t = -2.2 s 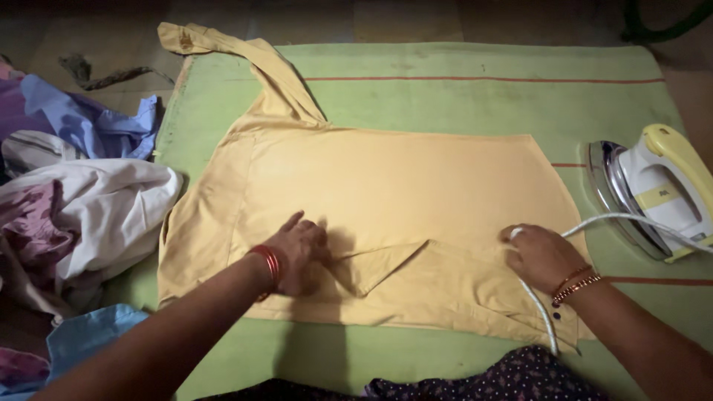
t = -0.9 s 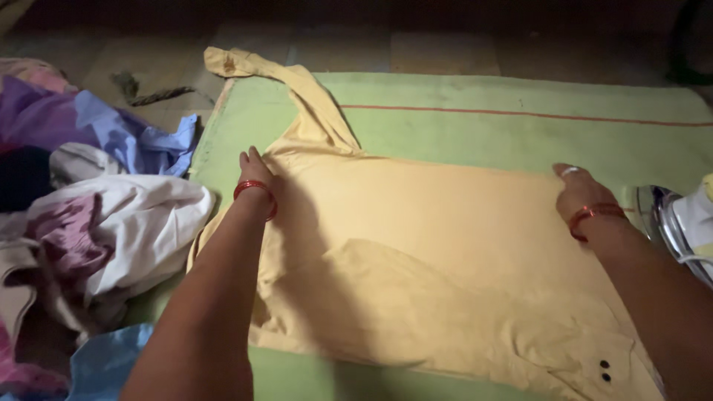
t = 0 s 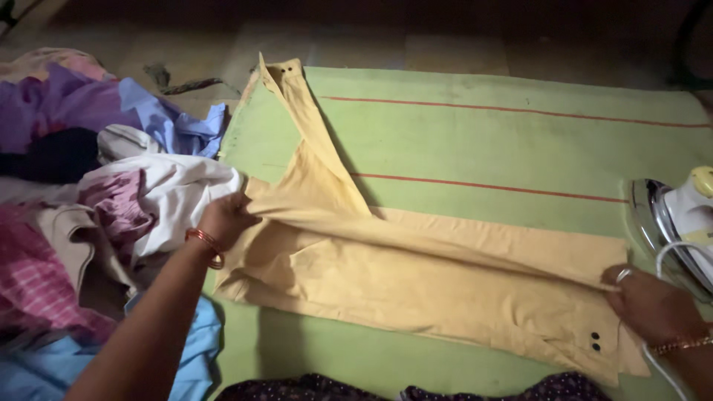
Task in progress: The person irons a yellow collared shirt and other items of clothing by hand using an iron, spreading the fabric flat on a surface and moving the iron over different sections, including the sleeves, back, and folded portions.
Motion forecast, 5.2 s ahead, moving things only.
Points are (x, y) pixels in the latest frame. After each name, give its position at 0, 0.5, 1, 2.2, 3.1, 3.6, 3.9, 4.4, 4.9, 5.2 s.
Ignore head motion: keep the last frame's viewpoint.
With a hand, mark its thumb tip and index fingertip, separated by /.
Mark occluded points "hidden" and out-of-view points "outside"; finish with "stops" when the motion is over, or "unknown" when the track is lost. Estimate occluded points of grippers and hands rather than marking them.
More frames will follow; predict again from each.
yellow collared shirt: (423, 273) (406, 283) (370, 280) (408, 281) (423, 276) (423, 273) (418, 272) (419, 286) (424, 330) (428, 344)
left hand: (259, 219)/(248, 204) (265, 223)/(260, 220) (278, 243)/(267, 234) (266, 217)/(258, 200) (261, 200)/(268, 185) (264, 201)/(267, 183) (261, 199)/(254, 172) (357, 312)/(367, 284) (317, 302)/(335, 291) (316, 309)/(333, 305)
right hand: (605, 293)/(605, 284) (434, 251)/(423, 245) (300, 197)/(303, 195) (510, 253)/(510, 246) (595, 235)/(609, 226) (592, 237)/(600, 224) (577, 247)/(582, 232) (456, 371)/(464, 339) outside outside

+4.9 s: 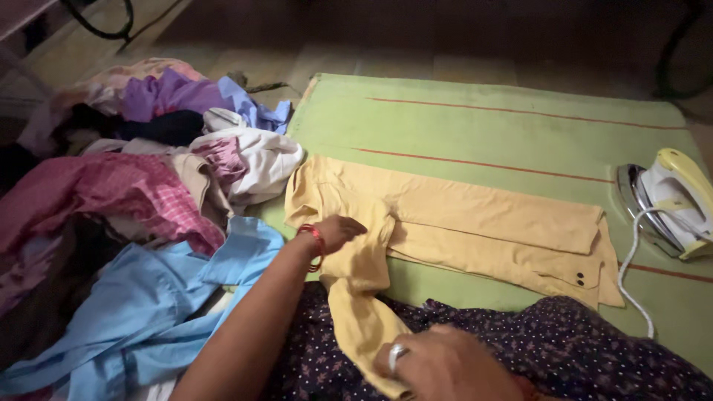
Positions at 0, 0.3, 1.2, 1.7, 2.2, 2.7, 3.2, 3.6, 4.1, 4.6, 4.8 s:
left hand: (352, 239)/(365, 234) (351, 242)/(364, 244) (348, 182)/(341, 180) (353, 176)/(341, 178) (350, 172)/(339, 172) (355, 160)/(346, 160) (357, 158)/(346, 158) (352, 163)/(340, 165) (339, 173)/(332, 177) (352, 165)/(342, 167) (357, 167)/(347, 165)
right hand: (399, 381)/(385, 363) (343, 337)/(330, 318) (563, 214)/(572, 207) (402, 245)/(401, 250) (388, 231)/(387, 237) (385, 221)/(391, 225) (387, 215)/(388, 231) (393, 229)/(389, 242) (550, 209)/(579, 221) (591, 186)/(615, 195) (559, 193)/(580, 186)

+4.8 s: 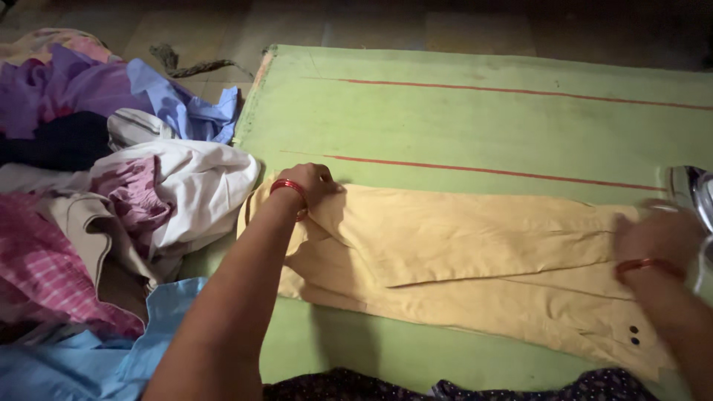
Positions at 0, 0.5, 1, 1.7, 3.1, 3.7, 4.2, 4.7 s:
yellow collared shirt: (457, 256) (460, 264) (462, 267) (445, 258) (456, 267) (482, 265) (479, 266) (437, 262)
white and yellow corded iron: (694, 195) (694, 195) (694, 195) (694, 195) (694, 195) (694, 195) (694, 195) outside
left hand: (342, 191)/(327, 184) (342, 187)/(327, 185) (329, 189)/(320, 183) (321, 199)/(304, 192) (341, 218)/(321, 189) (344, 214)/(331, 199) (344, 198)/(345, 182) (302, 211)/(281, 186)
right hand: (608, 220)/(636, 211) (372, 278)/(375, 260) (386, 296)/(373, 265) (533, 246)/(538, 226) (559, 253)/(560, 238) (405, 291)/(402, 238) (402, 292)/(411, 226) (654, 200)/(705, 183)

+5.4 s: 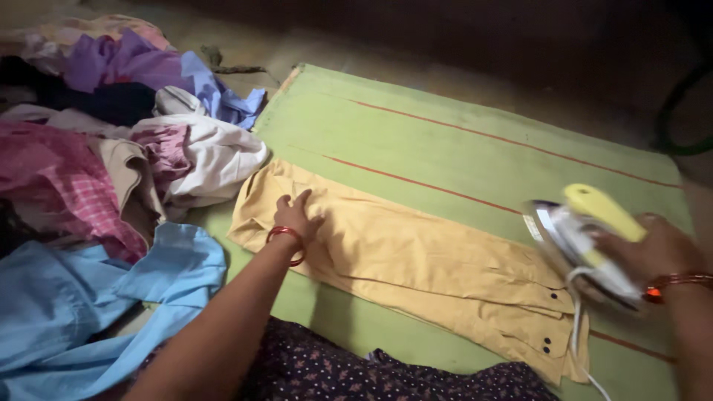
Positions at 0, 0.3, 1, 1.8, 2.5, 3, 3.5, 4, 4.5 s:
yellow collared shirt: (412, 258) (412, 258) (405, 265) (400, 267) (400, 271) (402, 268) (399, 258) (401, 253) (411, 251)
white and yellow corded iron: (590, 247) (454, 242) (432, 228) (429, 224) (391, 208) (366, 199) (436, 250) (455, 276) (482, 267)
left hand: (322, 216)/(306, 190) (321, 206)/(316, 183) (320, 178)/(314, 174) (317, 176)/(312, 173) (318, 176)/(312, 174) (312, 174)/(307, 169) (319, 186)/(303, 194) (315, 185)/(312, 196) (320, 191)/(288, 182)
right hand: (593, 242)/(629, 230) (452, 237)/(475, 207) (426, 223)/(451, 204) (424, 219)/(453, 195) (387, 204)/(408, 182) (364, 194)/(384, 175) (432, 239)/(459, 227) (452, 272)/(485, 262) (475, 254)/(512, 261)

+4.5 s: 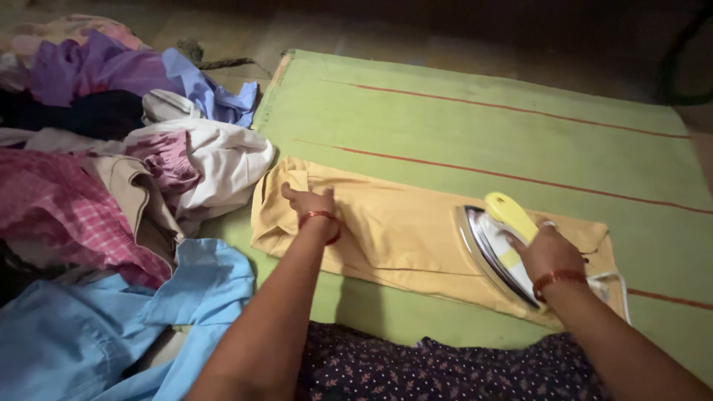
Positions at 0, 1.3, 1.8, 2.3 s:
yellow collared shirt: (429, 239) (428, 258) (433, 244) (438, 255)
white and yellow corded iron: (507, 247) (456, 226) (522, 215) (448, 211)
left hand: (330, 193)/(294, 187) (349, 246)/(349, 234) (349, 247)/(351, 235) (354, 250)/(353, 233)
right hand: (502, 237)/(538, 238) (473, 218)/(475, 205) (541, 209)/(545, 191) (467, 204)/(467, 184)

